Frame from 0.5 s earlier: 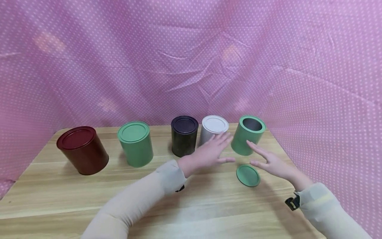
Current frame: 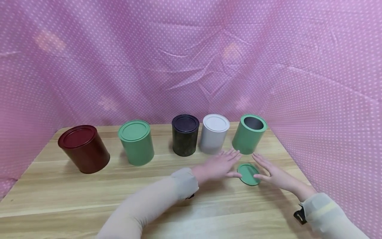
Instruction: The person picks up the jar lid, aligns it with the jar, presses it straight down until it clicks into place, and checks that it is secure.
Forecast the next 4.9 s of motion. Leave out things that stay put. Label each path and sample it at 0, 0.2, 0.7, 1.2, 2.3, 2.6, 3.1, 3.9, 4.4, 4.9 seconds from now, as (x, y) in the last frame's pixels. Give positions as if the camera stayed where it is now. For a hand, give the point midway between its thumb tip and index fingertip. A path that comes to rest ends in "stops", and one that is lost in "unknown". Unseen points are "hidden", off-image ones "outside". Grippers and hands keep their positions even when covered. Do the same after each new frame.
green round jar lid: (249, 175) (249, 175) (249, 174) (249, 174) (249, 175) (249, 174) (248, 174) (244, 167) (249, 159) (251, 152)
right hand: (250, 166) (250, 168) (249, 171) (250, 174) (249, 174) (249, 174) (248, 175) (246, 167) (252, 159) (255, 154)

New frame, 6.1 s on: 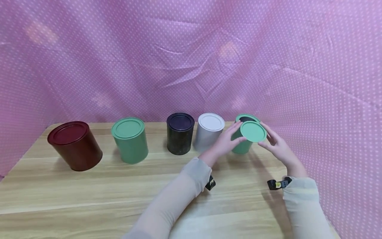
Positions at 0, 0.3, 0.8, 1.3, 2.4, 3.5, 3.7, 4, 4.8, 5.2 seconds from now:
green round jar lid: (253, 131) (252, 127) (253, 122) (252, 121) (251, 122) stops
left hand: (242, 129) (241, 124) (242, 120) (242, 118) (240, 119) stops
right hand: (256, 132) (254, 128) (255, 123) (255, 121) (253, 122) stops

